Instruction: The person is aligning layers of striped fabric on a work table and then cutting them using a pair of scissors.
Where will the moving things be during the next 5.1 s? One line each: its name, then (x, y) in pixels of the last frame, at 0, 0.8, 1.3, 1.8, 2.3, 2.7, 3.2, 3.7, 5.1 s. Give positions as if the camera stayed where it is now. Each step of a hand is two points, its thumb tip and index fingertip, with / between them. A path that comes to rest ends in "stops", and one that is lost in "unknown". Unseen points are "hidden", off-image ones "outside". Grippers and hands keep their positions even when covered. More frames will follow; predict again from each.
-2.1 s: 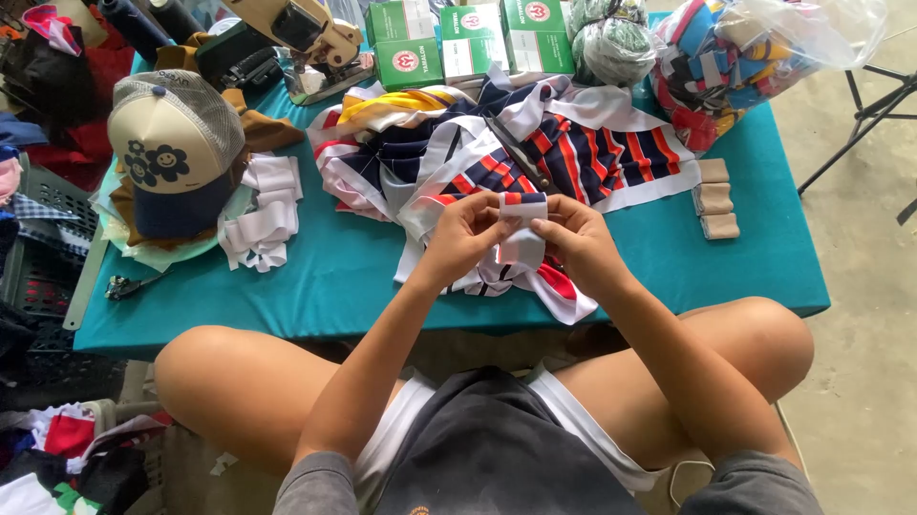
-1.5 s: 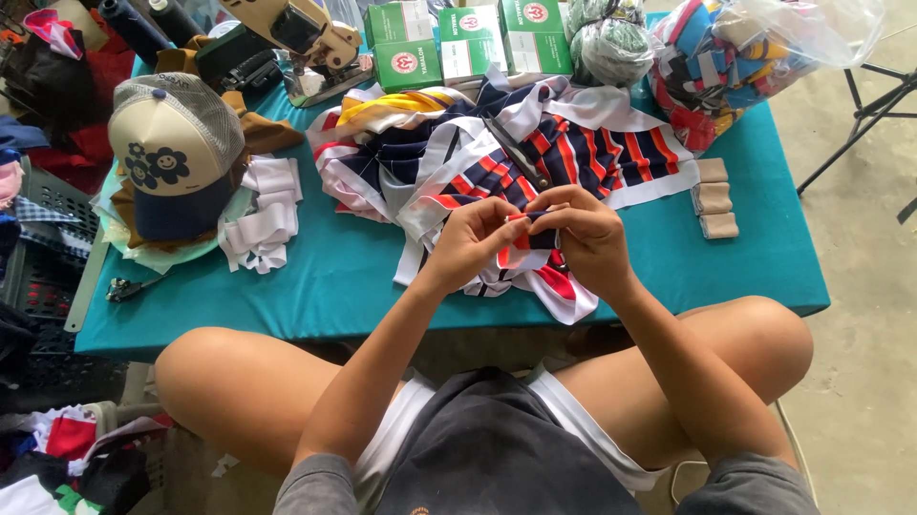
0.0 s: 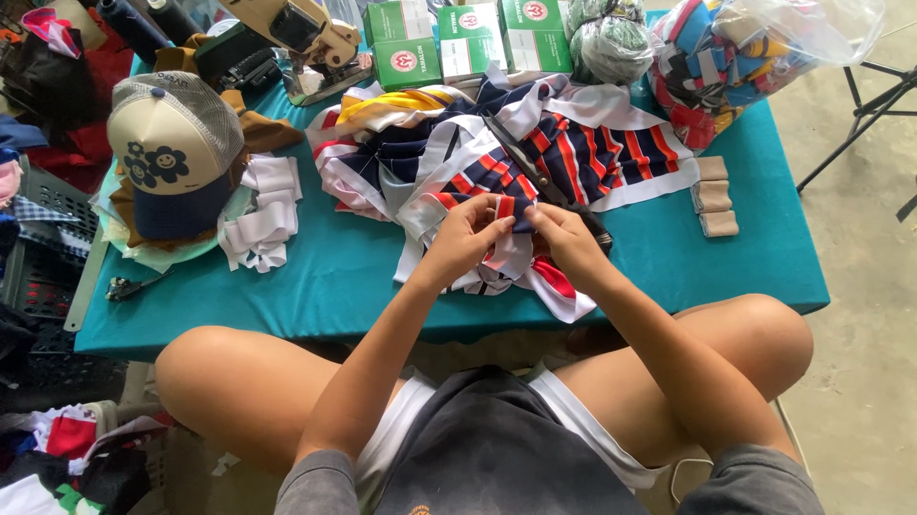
left hand: (514, 216)/(517, 206) (512, 220)/(510, 207) (513, 212)/(521, 202) (524, 223)/(529, 209) (498, 213)/(508, 211) (494, 207)/(507, 217) (512, 218)/(509, 214) (513, 226)/(510, 210) (506, 211)/(506, 203)
right hand: (526, 210)/(510, 217) (524, 223)/(520, 213) (539, 215)/(535, 202) (559, 225)/(535, 200) (525, 228)/(514, 226) (528, 224)/(518, 224) (520, 229)/(516, 223) (533, 222)/(522, 217) (543, 215)/(527, 192)

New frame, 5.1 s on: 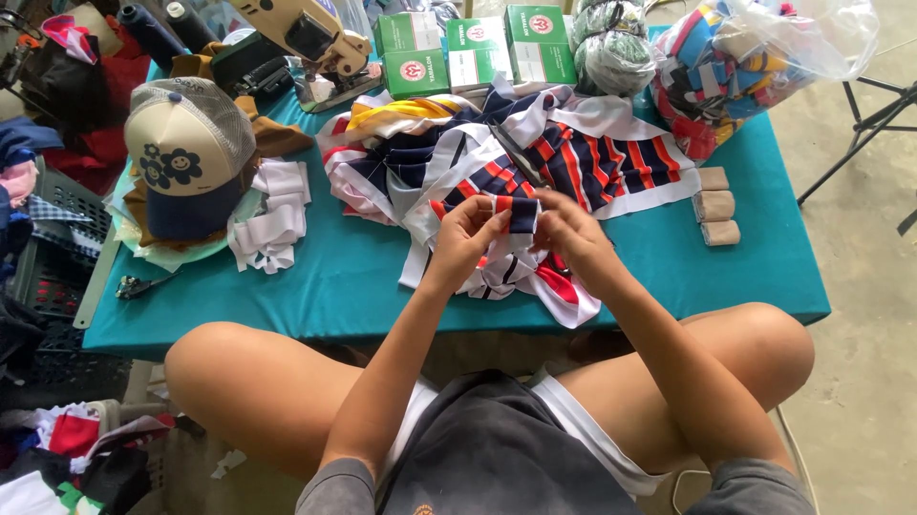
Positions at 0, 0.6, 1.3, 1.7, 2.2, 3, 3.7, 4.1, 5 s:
navy, red and white striped fabric strip: (517, 216) (522, 213) (516, 218) (517, 219) (524, 236) (525, 236) (527, 233) (600, 176) (531, 220)
left hand: (510, 214)/(510, 207) (524, 226)/(517, 209) (522, 230)/(517, 217) (519, 227)/(517, 214) (502, 234)/(519, 200) (511, 232)/(512, 206) (517, 239)/(514, 203) (525, 241)/(530, 235) (530, 230)/(527, 216)
right hand: (546, 219)/(530, 196) (531, 228)/(524, 218) (533, 227)/(524, 225) (524, 232)/(519, 226) (545, 234)/(529, 223) (532, 239)/(514, 228) (534, 234)/(518, 230) (616, 181)/(614, 174) (543, 231)/(534, 225)

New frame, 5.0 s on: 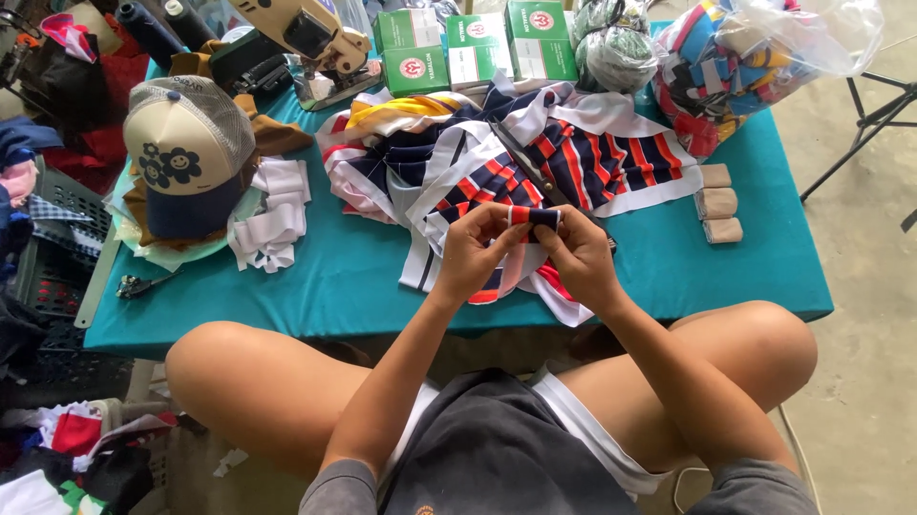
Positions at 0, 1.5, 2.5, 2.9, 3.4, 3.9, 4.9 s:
left hand: (531, 229)/(528, 214) (517, 224)/(528, 210) (515, 225)/(516, 218) (512, 218)/(514, 205) (517, 224)/(516, 208) (511, 218)/(523, 199) (510, 207)/(522, 201)
right hand: (544, 230)/(535, 223) (562, 226)/(542, 210) (533, 227)/(525, 225) (546, 217)/(525, 218) (533, 229)/(524, 219) (564, 225)/(549, 219) (540, 226)/(527, 216)

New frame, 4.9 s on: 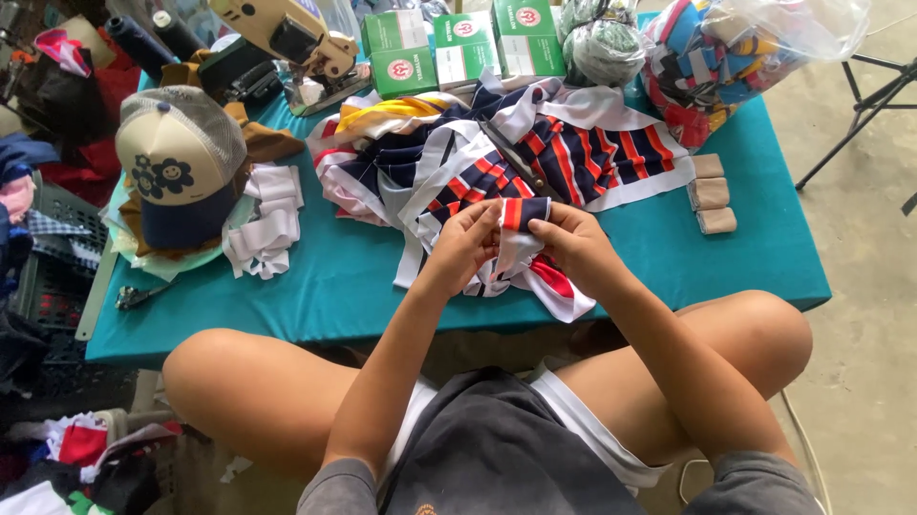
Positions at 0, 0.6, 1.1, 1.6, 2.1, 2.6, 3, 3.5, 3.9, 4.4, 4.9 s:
navy, red and white striped fabric strip: (524, 215) (520, 214) (516, 214) (513, 217) (510, 220) (508, 221) (503, 221) (505, 222) (513, 230) (500, 221) (503, 231)
left hand: (499, 204)/(512, 197) (517, 232)/(508, 194) (513, 226)/(512, 217) (501, 229)/(503, 209) (500, 232)/(500, 212) (497, 234)/(498, 214) (492, 231)/(495, 217) (494, 233)/(496, 218) (485, 219)/(500, 194) (491, 218)/(488, 191) (494, 219)/(500, 217)
right hand: (529, 222)/(516, 213) (528, 225)/(515, 215) (519, 227)/(509, 213) (520, 231)/(514, 213) (519, 230)/(513, 215) (517, 235)/(511, 222) (512, 233)/(506, 222) (516, 234)/(508, 223) (548, 227)/(520, 226) (538, 217)/(515, 195) (514, 230)/(510, 244)

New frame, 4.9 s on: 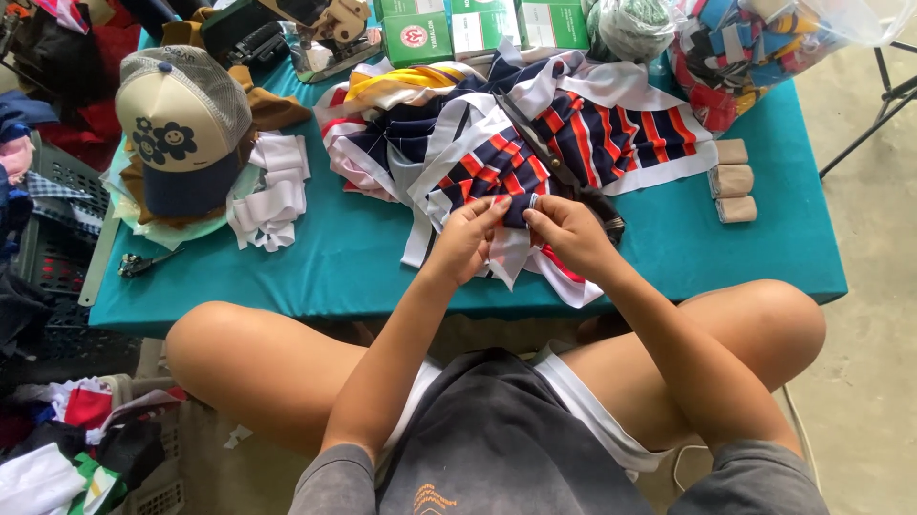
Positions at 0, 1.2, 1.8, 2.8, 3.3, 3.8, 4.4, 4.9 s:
left hand: (509, 199)/(514, 197) (517, 210)/(514, 201) (488, 190)/(507, 202) (510, 209)/(513, 183) (497, 208)/(502, 178) (525, 217)/(524, 207) (508, 207)/(514, 191) (516, 215)/(510, 171)
right hand: (528, 211)/(524, 225) (525, 213)/(522, 205) (526, 222)/(515, 212) (534, 206)/(518, 185) (528, 212)/(518, 207) (534, 204)/(531, 194) (527, 212)/(523, 192) (531, 206)/(517, 195)

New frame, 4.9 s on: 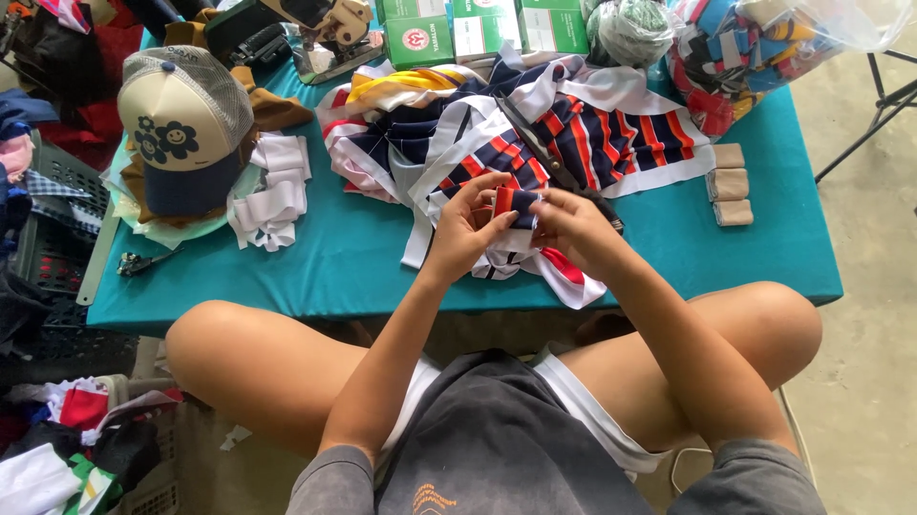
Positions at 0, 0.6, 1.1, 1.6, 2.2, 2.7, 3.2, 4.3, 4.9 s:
navy, red and white striped fabric strip: (516, 209) (515, 221) (519, 220) (527, 225) (709, 177) (736, 211) stops
left hand: (516, 217)/(511, 173) (494, 196)/(495, 171) (518, 219)/(509, 173) (520, 225)/(520, 207) (518, 238)/(521, 231) (520, 244)/(522, 238) (514, 245)/(516, 238) (508, 241)/(512, 233) (490, 215)/(457, 179)
right hand: (531, 208)/(517, 197) (533, 216)/(515, 208) (530, 215)/(521, 207) (534, 212)/(526, 215) (725, 163)/(723, 162) (754, 193)/(751, 206) (747, 192)/(746, 212) (651, 184)/(659, 159) (563, 198)/(591, 180)

